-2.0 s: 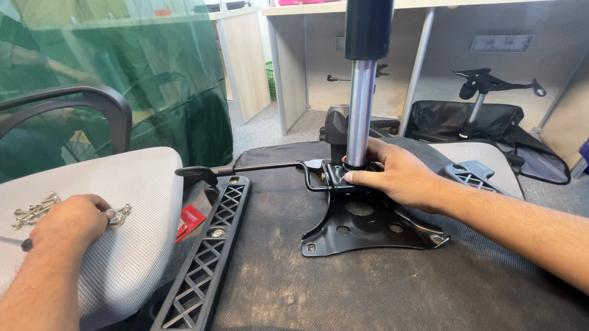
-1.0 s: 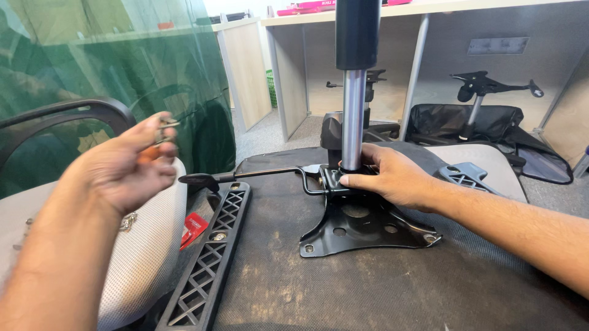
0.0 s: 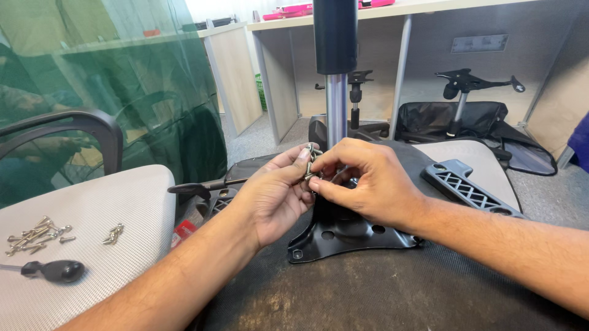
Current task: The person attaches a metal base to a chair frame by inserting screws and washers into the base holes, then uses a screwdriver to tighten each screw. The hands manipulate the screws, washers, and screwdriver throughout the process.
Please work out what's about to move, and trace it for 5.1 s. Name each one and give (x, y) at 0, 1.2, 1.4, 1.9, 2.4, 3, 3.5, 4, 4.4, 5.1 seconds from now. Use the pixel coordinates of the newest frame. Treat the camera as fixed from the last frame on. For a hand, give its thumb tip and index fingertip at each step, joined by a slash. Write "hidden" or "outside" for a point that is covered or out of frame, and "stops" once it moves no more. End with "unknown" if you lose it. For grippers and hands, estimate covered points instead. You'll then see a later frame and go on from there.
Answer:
silver bolt with washer: (310, 173) (297, 253) (295, 254) (292, 247) (296, 250) hidden hidden (299, 251) stops
silver bolt with washer: hidden hidden hidden hidden hidden hidden hidden (308, 168) (331, 180) (377, 205)
handful of silver bolts with washers: (312, 156) (287, 155) (288, 157) (287, 159) (286, 159) (287, 158) (288, 157) (305, 158) (313, 163) (324, 178)
left hand: (306, 150)/(317, 145) (280, 148)/(287, 148) (282, 150)/(287, 151) (280, 153)/(287, 150) (279, 154)/(286, 150) (281, 152)/(286, 150) (282, 152)/(287, 150) (301, 158)/(308, 153) (309, 164)/(317, 161) (320, 176)/(326, 175)
right hand: (316, 184)/(314, 170) (300, 256)/(290, 248) (305, 258)/(291, 254) (295, 259)/(304, 249) (297, 265)/(291, 252) (291, 260)/(293, 253) (291, 259)/(304, 249) (304, 180)/(308, 164) (317, 184)/(313, 175) (377, 193)/(369, 199)

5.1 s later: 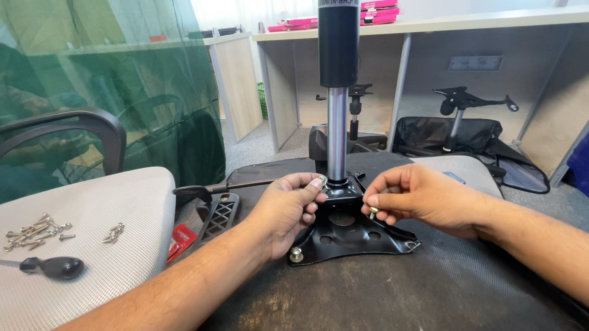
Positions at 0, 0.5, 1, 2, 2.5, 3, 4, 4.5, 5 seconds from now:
silver bolt with washer: (373, 211) (411, 240) (408, 239) hidden hidden (412, 244) stops
handful of silver bolts with washers: (322, 183) (325, 187) (324, 188) (333, 203) (335, 209) stops
left hand: (319, 181)/(324, 180) (322, 185)/(326, 186) (322, 186)/(328, 188) (334, 203)/(336, 202) (336, 211)/(338, 214) stops
right hand: (374, 200)/(366, 205) (408, 220)/(402, 226) (404, 234)/(398, 233) (406, 247)/(416, 242) (403, 246)/(416, 237) (413, 239)/(420, 233) (407, 245)/(428, 238) (404, 246)/(425, 235) (415, 242)/(412, 241)

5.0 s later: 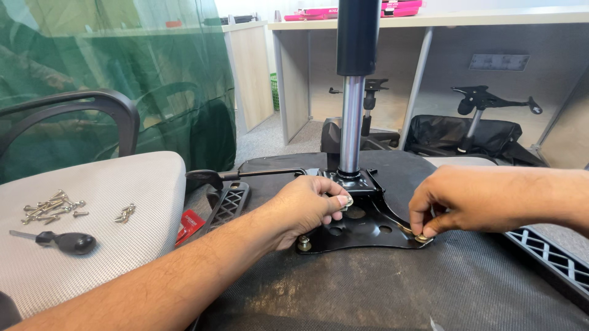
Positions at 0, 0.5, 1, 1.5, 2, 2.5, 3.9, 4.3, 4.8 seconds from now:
silver bolt with washer: hidden hidden hidden hidden hidden (354, 187) (369, 162) stops
left hand: (347, 202)/(349, 207) (347, 202)/(349, 206) (347, 202)/(349, 206) (348, 202)/(350, 206) (352, 197)/(355, 199) (355, 187)/(357, 186) (355, 200)/(354, 202) stops
right hand: (425, 238)/(422, 237) (411, 243)/(437, 233) (419, 242)/(425, 240) (422, 240)/(430, 237) (379, 206)/(380, 198) (360, 179)/(350, 185) (369, 155)/(371, 162) (367, 157)/(369, 161) (369, 162)/(367, 161)

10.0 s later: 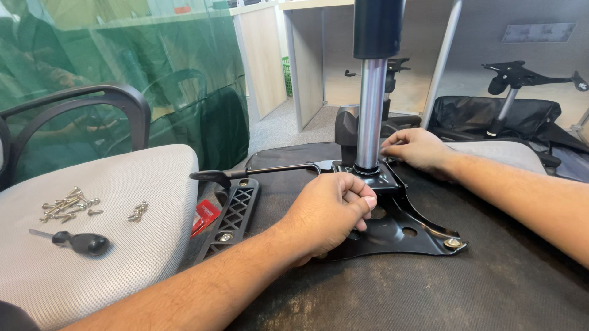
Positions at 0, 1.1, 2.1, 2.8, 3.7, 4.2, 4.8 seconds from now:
left hand: (373, 203)/(371, 206) (328, 121)/(331, 117) (315, 146)/(317, 151) (316, 150)/(321, 157) (313, 153)/(317, 152) (314, 154)/(317, 151) (309, 156)/(316, 152)
right hand: (382, 152)/(383, 154) (383, 159)/(392, 149) (373, 155)/(369, 144) (374, 152)/(368, 141) (354, 140)/(360, 134) stops

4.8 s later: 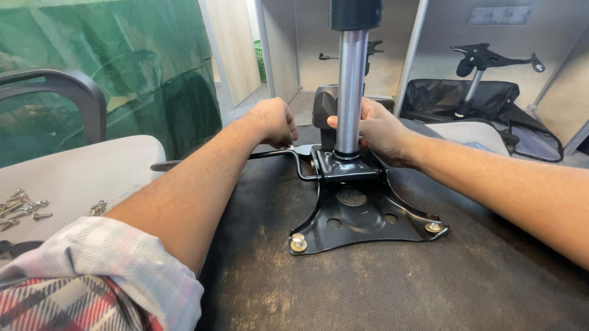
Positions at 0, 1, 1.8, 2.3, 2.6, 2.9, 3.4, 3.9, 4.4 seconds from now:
left hand: (284, 143)/(291, 138) (287, 143)/(300, 133) (296, 146)/(296, 129) (292, 147)/(287, 145) (292, 147)/(287, 143) (292, 144)/(291, 145) (292, 146)/(282, 143) (294, 141)/(284, 144) (290, 145)/(295, 141)

